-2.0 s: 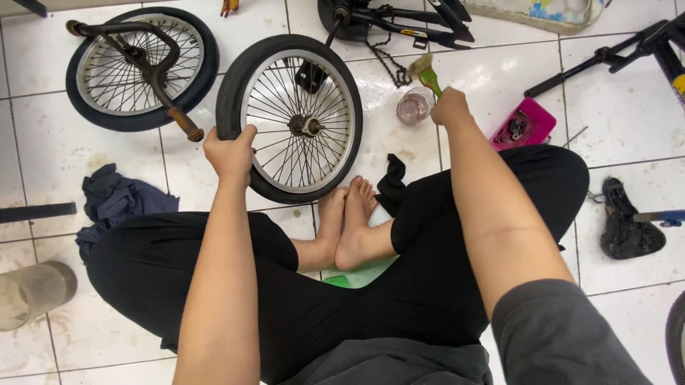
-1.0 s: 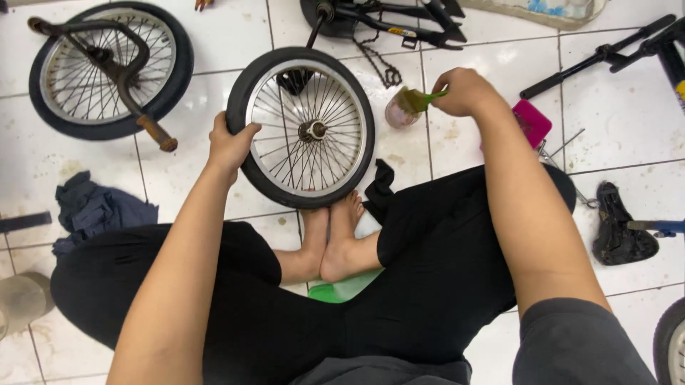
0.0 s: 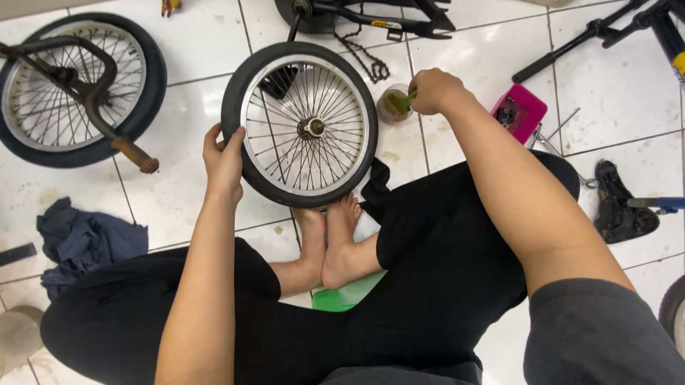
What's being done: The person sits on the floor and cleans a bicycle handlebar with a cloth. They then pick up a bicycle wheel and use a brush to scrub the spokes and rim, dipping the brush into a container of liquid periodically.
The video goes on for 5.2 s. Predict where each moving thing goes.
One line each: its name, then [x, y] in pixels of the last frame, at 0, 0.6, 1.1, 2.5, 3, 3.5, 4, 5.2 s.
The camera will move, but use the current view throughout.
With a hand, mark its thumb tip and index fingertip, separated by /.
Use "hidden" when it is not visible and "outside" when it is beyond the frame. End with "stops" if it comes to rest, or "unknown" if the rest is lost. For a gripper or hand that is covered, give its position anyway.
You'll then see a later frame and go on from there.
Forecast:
green and yellow paintbrush: [404, 102] [410, 97] [408, 100] [411, 98] [416, 80] [344, 95] [334, 102] [324, 110]
left hand: [240, 128]/[222, 125] [256, 131]/[221, 126] [257, 136]/[220, 129] [266, 148]/[222, 135] [261, 149]/[219, 135] [253, 153]/[220, 131] stops
right hand: [417, 102]/[411, 97] [416, 93]/[421, 92] [417, 94]/[420, 92] [422, 90]/[421, 92] [428, 75]/[429, 66] [360, 94]/[355, 89] [351, 102]/[343, 96] [341, 112]/[335, 109]

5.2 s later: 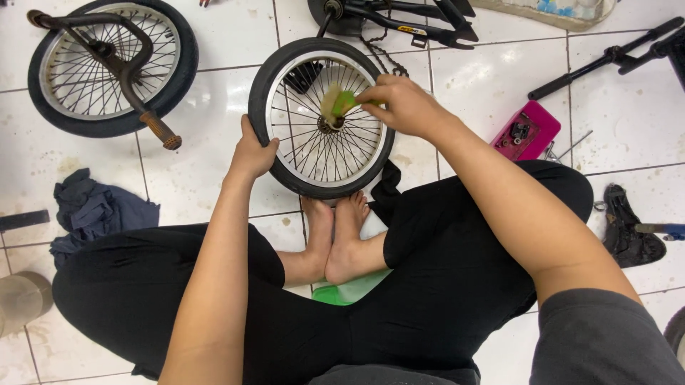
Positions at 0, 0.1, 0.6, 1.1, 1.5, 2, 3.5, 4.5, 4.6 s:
green and yellow paintbrush: [347, 102] [347, 111] [362, 115] [350, 128] [375, 111] [361, 96] [365, 113] [373, 105] [366, 109]
left hand: [275, 138]/[246, 118] [274, 138]/[246, 118] [275, 139]/[245, 118] [275, 138]/[246, 117] [275, 139]/[245, 118] [291, 135]/[247, 116] [284, 145]/[247, 117] stops
right hand: [363, 105]/[358, 101] [360, 115]/[358, 110] [379, 100]/[378, 106] [358, 121]/[358, 120] [383, 107]/[381, 108] [375, 89]/[372, 89] [376, 99]/[376, 103] [384, 100]/[386, 101] [375, 103]/[378, 104]

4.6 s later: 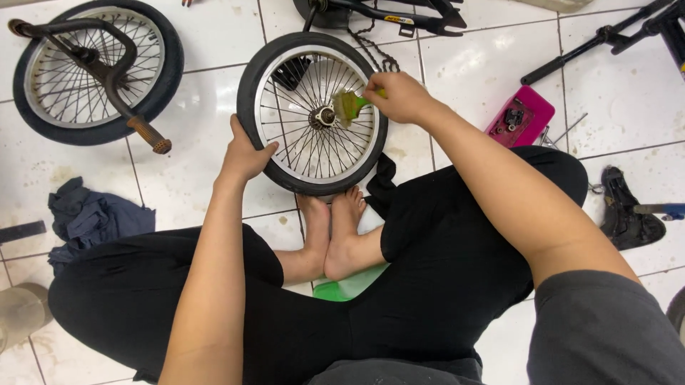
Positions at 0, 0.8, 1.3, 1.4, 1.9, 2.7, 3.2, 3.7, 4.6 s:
small bicycle wheel with black tire and sprocket hub: [314, 114] [313, 115] [313, 115] [313, 114] [312, 115] [316, 118] [323, 130] [336, 154] [327, 150]
green and yellow paintbrush: [355, 103] [365, 95] [363, 88] [358, 92] [372, 91] [368, 96] [368, 118] [365, 121] [374, 108]
left hand: [275, 141]/[235, 116] [275, 145]/[232, 114] [276, 145]/[232, 114] [276, 145]/[232, 114] [275, 145]/[232, 114] [276, 147]/[235, 122] [295, 177]/[243, 139] [319, 209]/[263, 185] [232, 50]/[196, 24]
right hand: [365, 97]/[368, 98] [372, 85]/[375, 88] [375, 85]/[371, 84] [371, 86]/[366, 87] [382, 85]/[376, 85] [380, 91]/[376, 90] [384, 114]/[377, 112] [377, 105]/[369, 102] [388, 112]/[387, 105]

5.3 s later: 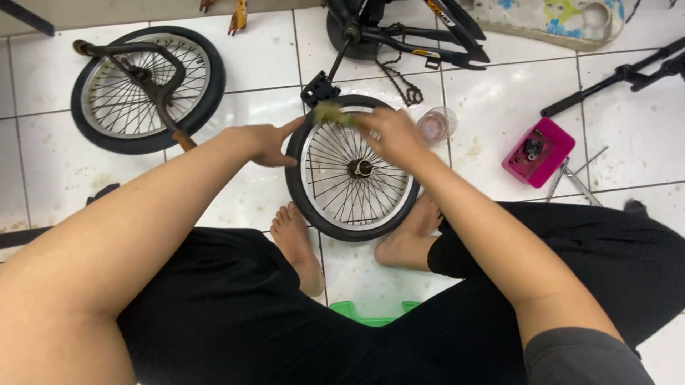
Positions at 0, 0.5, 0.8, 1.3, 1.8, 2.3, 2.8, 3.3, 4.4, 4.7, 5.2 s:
green and yellow paintbrush: [342, 118] [355, 110] [330, 132] [330, 141] [338, 125] [371, 115] [371, 116] [365, 121] [330, 138] [336, 137] [340, 128]
left hand: [295, 164]/[297, 122] [287, 167]/[279, 145] [277, 142]/[270, 117] [228, 126]/[221, 94] [232, 119]/[225, 93] [241, 124]/[236, 96] [240, 123]/[235, 96] [234, 137]/[226, 102] [238, 131]/[233, 98] stops
right hand: [358, 133]/[351, 123] [366, 128]/[362, 121] [348, 145]/[339, 141] [348, 153]/[335, 143] [361, 138]/[352, 122] [385, 127]/[382, 115] [382, 127]/[381, 118] [374, 134]/[369, 122] [348, 155]/[336, 142] [355, 146]/[347, 134] [354, 139]/[349, 130]

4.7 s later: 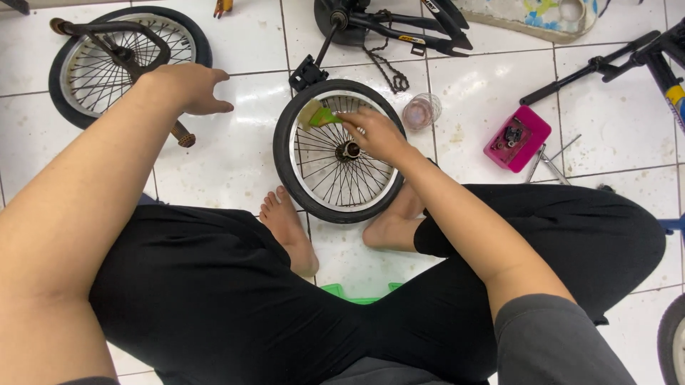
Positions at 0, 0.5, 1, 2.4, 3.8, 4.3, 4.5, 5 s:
green and yellow paintbrush: [326, 117] [329, 108] [333, 109] [347, 202] [331, 188] [328, 180] [318, 176] [306, 151]
right hand: [345, 125]/[337, 115] [344, 119]/[339, 110] [350, 119]/[344, 107] [352, 200]/[368, 211] [340, 178]/[347, 184] [336, 165]/[344, 175] [332, 162]/[334, 170] [327, 135]/[327, 148]

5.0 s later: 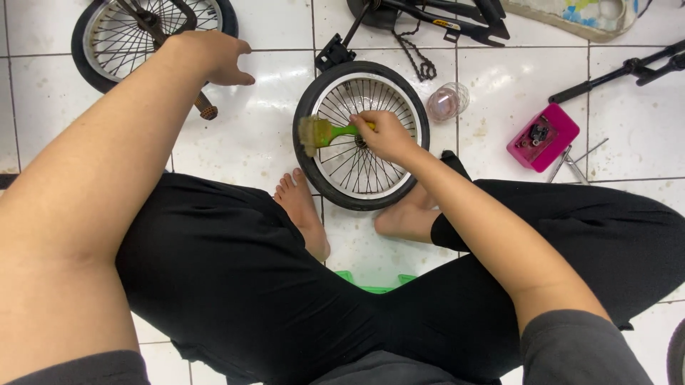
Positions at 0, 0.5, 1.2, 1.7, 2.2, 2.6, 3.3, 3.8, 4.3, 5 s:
green and yellow paintbrush: [329, 132] [335, 123] [349, 101] [334, 146] [334, 137] [335, 127] [335, 90] [399, 78] [411, 143] [358, 179]
right hand: [351, 116]/[350, 130] [353, 114]/[354, 129] [352, 122]/[355, 109] [339, 130]/[338, 134] [340, 117]/[344, 128] [341, 110]/[344, 119] [353, 66]/[350, 80] [401, 67]/[403, 74] [405, 144]/[417, 154] [359, 167]/[359, 172]

